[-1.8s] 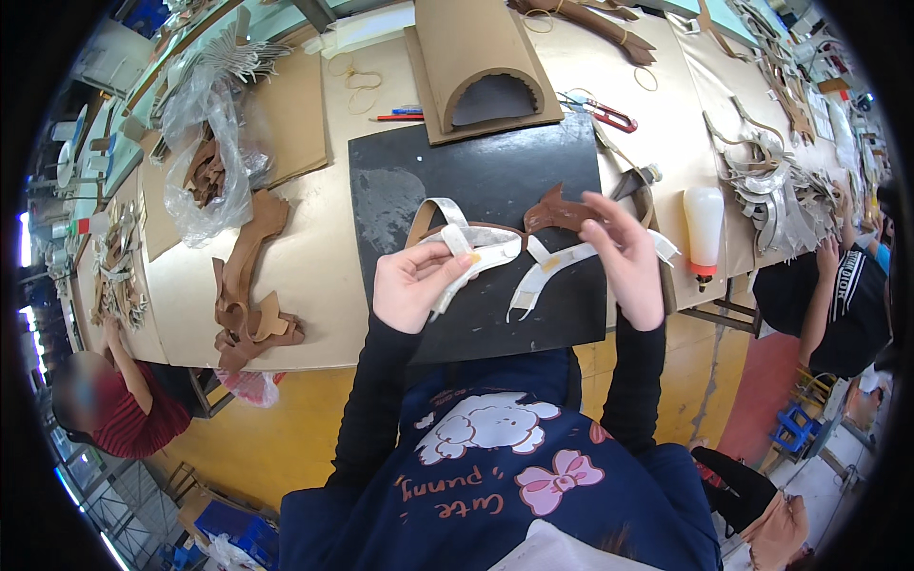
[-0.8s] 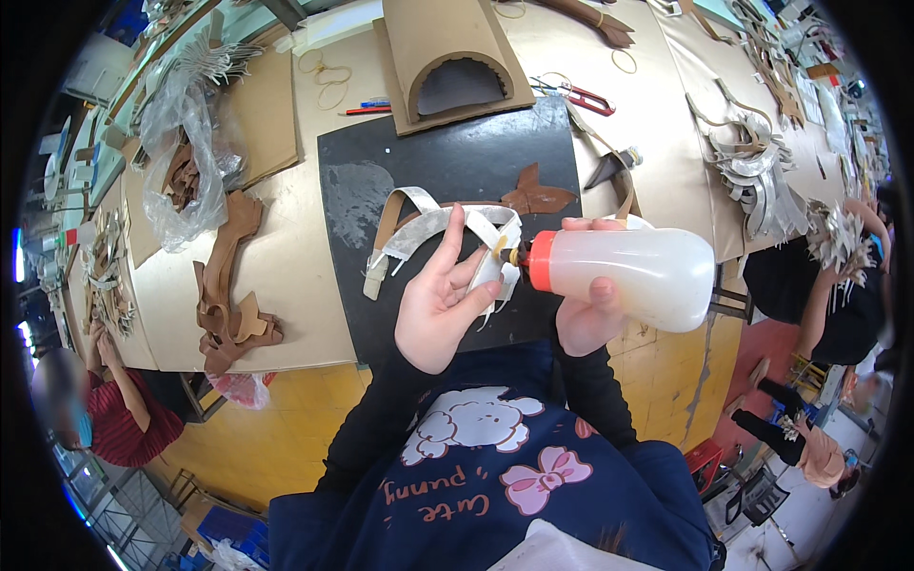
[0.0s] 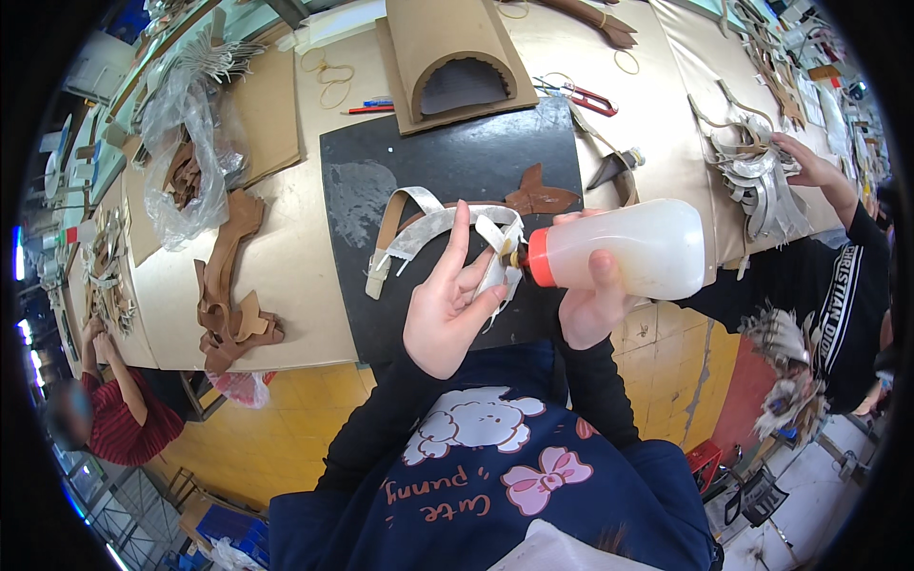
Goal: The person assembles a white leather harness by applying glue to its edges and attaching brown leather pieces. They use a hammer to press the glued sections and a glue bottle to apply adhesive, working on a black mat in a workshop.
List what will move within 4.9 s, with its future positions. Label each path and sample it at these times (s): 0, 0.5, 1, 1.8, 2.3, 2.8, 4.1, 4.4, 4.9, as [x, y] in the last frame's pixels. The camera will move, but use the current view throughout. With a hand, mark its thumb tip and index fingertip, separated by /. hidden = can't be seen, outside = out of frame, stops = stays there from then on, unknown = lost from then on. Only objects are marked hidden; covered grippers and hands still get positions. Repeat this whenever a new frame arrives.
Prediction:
glue bottle with red cap: [617, 251] [615, 261] [657, 252] [628, 234] [622, 251] [647, 245] [676, 249] [628, 276] [618, 284]
right hand: [596, 254]/[612, 202] [587, 264]/[608, 207] [643, 243]/[663, 202] [616, 226]/[625, 187] [598, 243]/[626, 198] [654, 247]/[637, 194] [695, 246]/[680, 218] [605, 272]/[629, 221] [569, 286]/[608, 232]

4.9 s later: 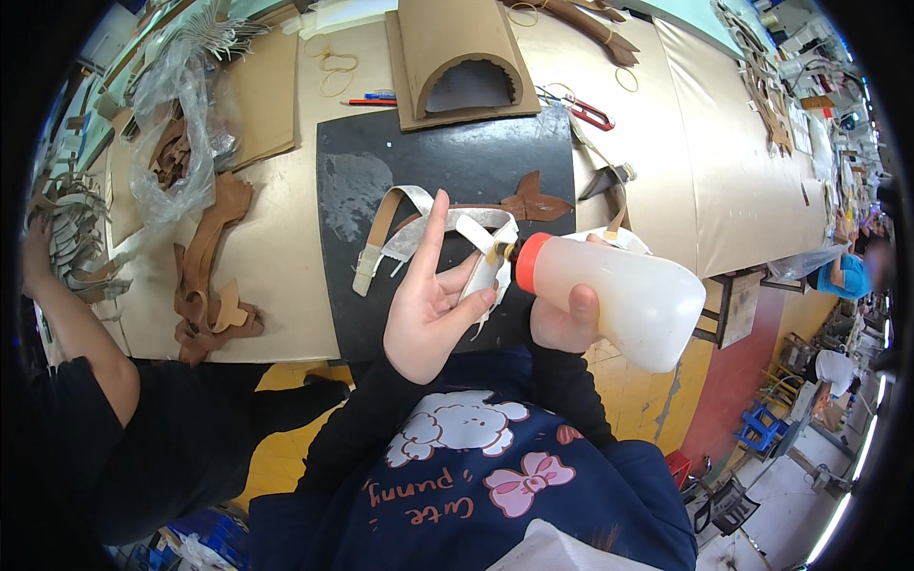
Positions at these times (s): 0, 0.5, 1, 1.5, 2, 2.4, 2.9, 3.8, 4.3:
brown leather strap with white lining strip: [461, 221] [459, 218] [458, 219] [470, 213] [432, 226] [378, 224] [407, 223] [381, 242] [376, 250]
glue bottle with red cap: [611, 293] [605, 264] [677, 211] [702, 238] stops
left hand: [491, 293]/[436, 196] [485, 291]/[429, 196] [490, 289]/[435, 192] [483, 260]/[443, 184] [371, 254]/[382, 221] [320, 245]/[323, 218] [403, 200]/[412, 187] [368, 249]/[354, 230] [363, 264]/[351, 266]
right hand: [562, 292]/[602, 242] [553, 267]/[585, 213] [668, 205]/[682, 208] [541, 215]/[543, 176] [513, 222]/[507, 182] [460, 204]/[457, 179] [467, 224]/[468, 211] [441, 240]/[461, 208] [433, 237]/[438, 230]

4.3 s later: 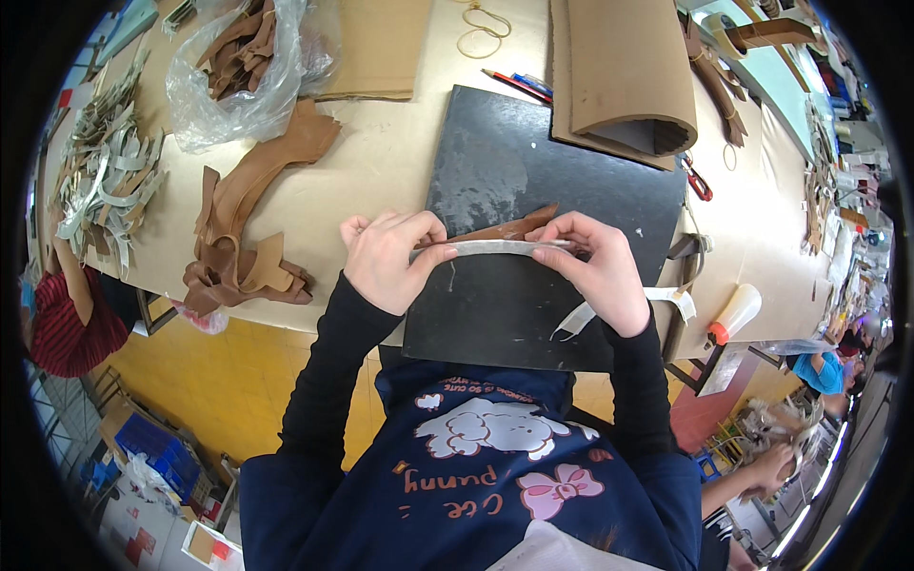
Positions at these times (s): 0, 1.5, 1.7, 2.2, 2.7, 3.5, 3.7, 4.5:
brown leather strap with white lining strip: [471, 246] [484, 250] [480, 242] [487, 243] [481, 243] [478, 244] [505, 239] [511, 241]
left hand: [451, 255]/[436, 253] [452, 284]/[474, 254] [453, 280]/[476, 251] [452, 281]/[481, 244] [450, 283]/[489, 241] [451, 230]/[492, 200] [500, 221]/[521, 169] [515, 219]/[519, 148]

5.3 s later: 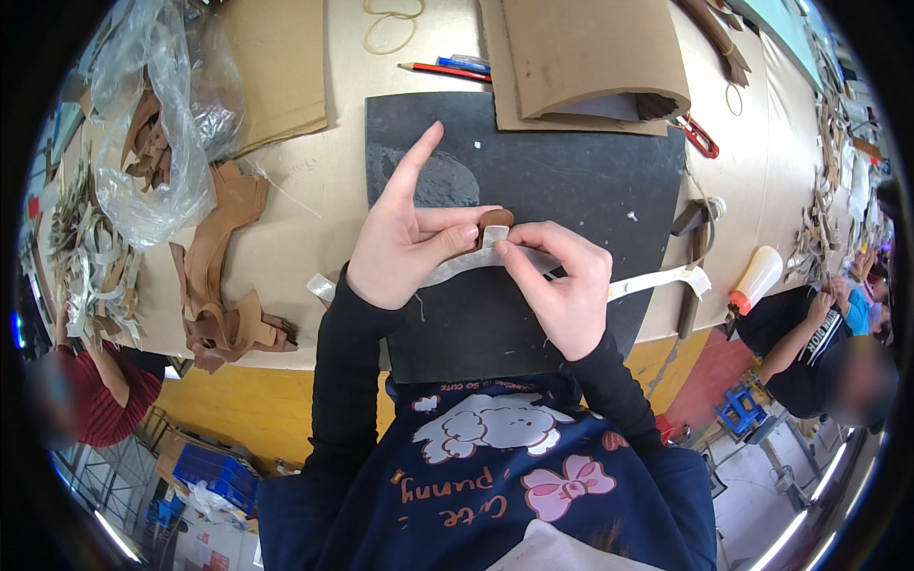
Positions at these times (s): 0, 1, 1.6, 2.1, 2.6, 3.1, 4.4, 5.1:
brown leather strap with white lining strip: [457, 264] [462, 256] [480, 260] [486, 265] [473, 269] [474, 283] [465, 257] [426, 255]
left hand: [483, 229]/[437, 131] [486, 224]/[429, 134] [478, 261]/[447, 139] [481, 269]/[466, 158] [472, 296]/[460, 157] [469, 296]/[466, 164] [472, 268]/[455, 209] [446, 255]/[439, 217]
right hand: [508, 246]/[514, 241] [508, 254]/[510, 238] [514, 271]/[527, 261] [513, 274]/[533, 215] [544, 247]/[508, 250] [546, 282]/[520, 287] [537, 270]/[538, 278] [493, 303]/[487, 255]

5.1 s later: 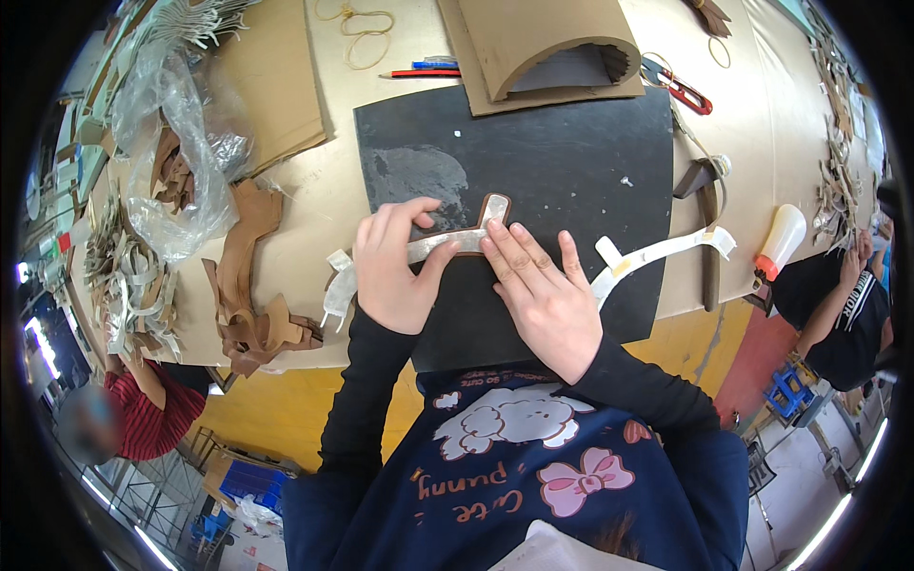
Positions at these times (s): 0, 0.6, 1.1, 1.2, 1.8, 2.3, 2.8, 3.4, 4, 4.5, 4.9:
brown leather strap with white lining strip: [433, 246] [449, 243] [436, 243] [438, 243] [433, 247] [438, 247] [421, 253] [414, 255] [406, 264] [426, 269] [432, 265]
hammer: [707, 214] [707, 214] [707, 214] [707, 228] [782, 233] [408, 431] [346, 341] [310, 385] [347, 333] [353, 340] [366, 368]
left hand: [452, 244]/[439, 208] [439, 283]/[437, 238] [468, 297]/[458, 244] [471, 298]/[459, 243] [464, 288]/[445, 249] [465, 284]/[454, 248] [459, 288]/[445, 254] [436, 291]/[429, 260] [392, 282]/[371, 263] [405, 279]/[386, 261] [406, 279]/[400, 269]
right hand: [505, 288]/[491, 240] [679, 218]/[692, 182] [725, 220]/[733, 197] [722, 216]/[729, 192] [784, 193]/[795, 188] [552, 282]/[550, 254] [493, 260]/[470, 215] [483, 276]/[452, 231] [450, 273]/[414, 233] [459, 281]/[426, 240] [505, 292]/[462, 252]

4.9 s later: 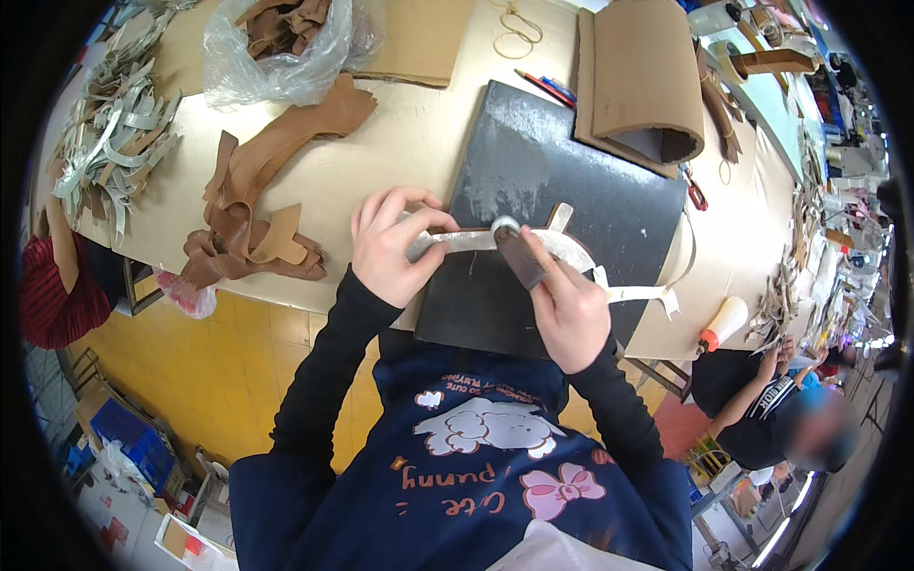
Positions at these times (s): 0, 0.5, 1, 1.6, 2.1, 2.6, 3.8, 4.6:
brown leather strap with white lining strip: [471, 240] [479, 240] [489, 238] [493, 236] [492, 237] [479, 238] [477, 238] [486, 236]
hammer: [524, 261] [534, 309] [533, 273] [544, 278] [578, 253] [522, 255] [571, 257] [605, 243]
left hand: [438, 245]/[441, 232] [435, 253]/[455, 242] [450, 269]/[477, 246] [464, 271]/[495, 241] [460, 270]/[499, 238] [463, 289]/[487, 252] [472, 285]/[496, 245] [475, 273]/[506, 236]
right hand: [533, 284]/[525, 232] [523, 301]/[522, 254] [544, 294]/[537, 244] [559, 296]/[559, 247] [567, 272]/[571, 225] [534, 268]/[535, 225] [553, 270]/[560, 217] [593, 259]/[583, 263]

